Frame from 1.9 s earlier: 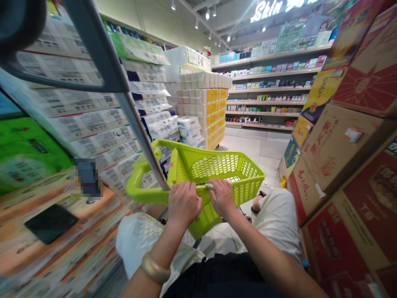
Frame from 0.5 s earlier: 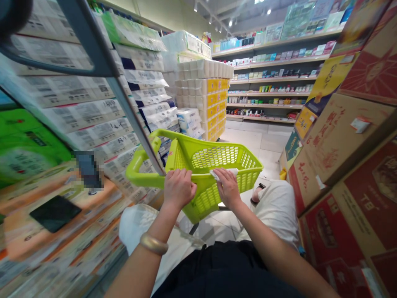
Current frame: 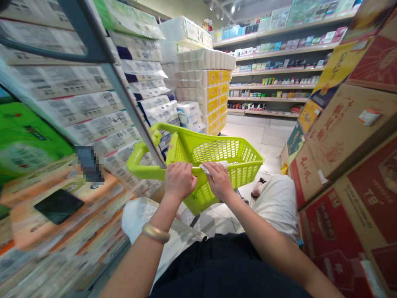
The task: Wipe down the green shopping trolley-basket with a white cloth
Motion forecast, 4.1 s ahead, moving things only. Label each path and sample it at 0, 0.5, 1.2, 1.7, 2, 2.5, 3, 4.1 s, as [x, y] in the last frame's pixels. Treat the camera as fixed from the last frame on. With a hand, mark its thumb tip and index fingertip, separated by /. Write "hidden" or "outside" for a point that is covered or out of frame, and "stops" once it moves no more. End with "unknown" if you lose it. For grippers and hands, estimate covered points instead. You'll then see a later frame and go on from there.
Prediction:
white cloth: [216, 166] [218, 166] [221, 166] [219, 165] [240, 166] [232, 167] [225, 167] [230, 170]
left hand: [192, 175]/[191, 171] [193, 175]/[193, 171] [193, 176]/[194, 172] [194, 177]/[195, 172] [193, 175]/[194, 170] [190, 174]/[190, 170] [190, 169]/[189, 160] [199, 181]/[199, 166]
right hand: [209, 174]/[202, 165] [208, 174]/[202, 165] [213, 174]/[207, 165] [209, 174]/[202, 165] [231, 171]/[226, 162] [223, 174]/[217, 164] [214, 175]/[208, 165] [221, 177]/[215, 167]

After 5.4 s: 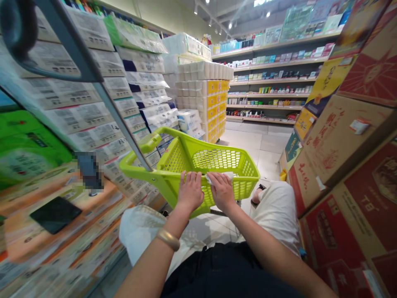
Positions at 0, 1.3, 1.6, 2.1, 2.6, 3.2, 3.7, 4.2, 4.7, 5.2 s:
white cloth: [223, 175] [223, 175] [245, 177] [239, 176] [225, 176] [229, 177] [236, 176] [242, 176] [239, 176] [237, 171]
right hand: [213, 184]/[206, 174] [215, 184]/[208, 174] [233, 181]/[228, 172] [229, 183]/[223, 173] [214, 184]/[208, 174] [216, 183]/[211, 175] [222, 180]/[219, 174] [230, 179]/[226, 173] [227, 180]/[223, 174] [230, 174]/[226, 170]

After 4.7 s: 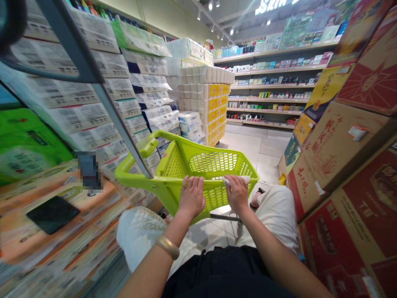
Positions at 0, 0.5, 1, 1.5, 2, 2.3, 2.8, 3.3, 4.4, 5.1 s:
white cloth: [239, 179] [238, 174] [235, 180] [224, 180] [224, 179] [243, 180] [233, 180] [223, 181] [225, 180] [229, 179]
right hand: [227, 182]/[223, 177] [230, 177]/[227, 172] [224, 185]/[221, 177] [213, 185]/[209, 178] [211, 185]/[208, 177] [228, 182]/[227, 177] [224, 184]/[222, 178] [218, 186]/[215, 178] [215, 184]/[211, 177] [219, 183]/[216, 178]

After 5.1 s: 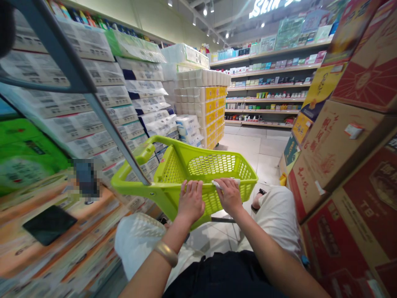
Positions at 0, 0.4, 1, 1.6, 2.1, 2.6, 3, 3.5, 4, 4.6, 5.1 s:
green shopping trolley-basket: [192, 175] [192, 174] [192, 174] [192, 176] [195, 175] [200, 173] stops
white cloth: [227, 182] [225, 183] [235, 182] [247, 181] [235, 182] [225, 183] [241, 183] [242, 182] [233, 181] [232, 182] [227, 182]
right hand: [217, 186]/[214, 181] [217, 184]/[214, 180] [224, 183]/[222, 180] [237, 181]/[235, 179] [226, 184]/[223, 180] [218, 185]/[214, 180] [228, 184]/[225, 179] [233, 183]/[231, 178] [226, 184]/[223, 178] [221, 185]/[217, 178] [217, 185]/[213, 178]

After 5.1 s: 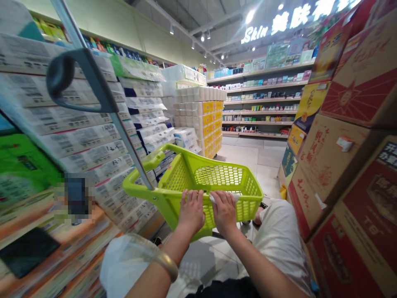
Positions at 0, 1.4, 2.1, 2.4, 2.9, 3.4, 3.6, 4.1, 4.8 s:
green shopping trolley-basket: [197, 186] [198, 187] [198, 187] [198, 187] [198, 187] [199, 187] [201, 187] [204, 186] [204, 178]
white cloth: [226, 197] [226, 198] [227, 197] [253, 199] [238, 198] [251, 198] [253, 198] [256, 200] [238, 199]
left hand: [202, 210]/[203, 191] [201, 210]/[202, 192] [201, 210]/[202, 191] [202, 210]/[202, 191] [202, 210]/[202, 191] [203, 211]/[203, 191] [205, 208]/[205, 189] [207, 206]/[207, 188] [199, 197]/[198, 177]
right hand: [215, 200]/[211, 193] [216, 203]/[210, 193] [219, 203]/[213, 193] [245, 200]/[242, 192] [231, 203]/[225, 193] [246, 200]/[244, 193] [249, 200]/[247, 193] [253, 201]/[250, 194] [239, 202]/[235, 194]

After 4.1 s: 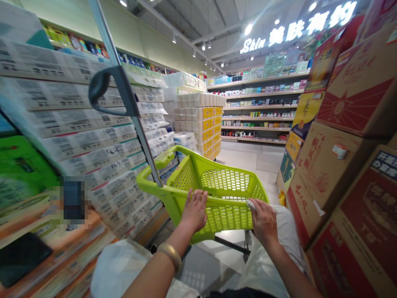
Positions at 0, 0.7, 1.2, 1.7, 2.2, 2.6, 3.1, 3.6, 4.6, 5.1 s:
green shopping trolley-basket: [202, 191] [203, 183] stops
white cloth: [254, 206] [237, 205] [228, 208] [211, 214] [221, 210] [234, 202] [213, 212] [217, 211] [224, 209] [232, 205]
left hand: [205, 212]/[206, 193] [197, 203]/[196, 182] [217, 231]/[211, 204] [197, 222]/[198, 206] [201, 223]/[201, 206] [201, 223]/[200, 208] stops
right hand: [252, 207]/[249, 200] [237, 208]/[234, 200] [234, 207]/[227, 201] [202, 224]/[195, 215] [215, 217]/[208, 210] [232, 204]/[227, 200] [203, 224]/[198, 216] [204, 223]/[203, 215] [216, 216]/[210, 211] [225, 210]/[221, 206]

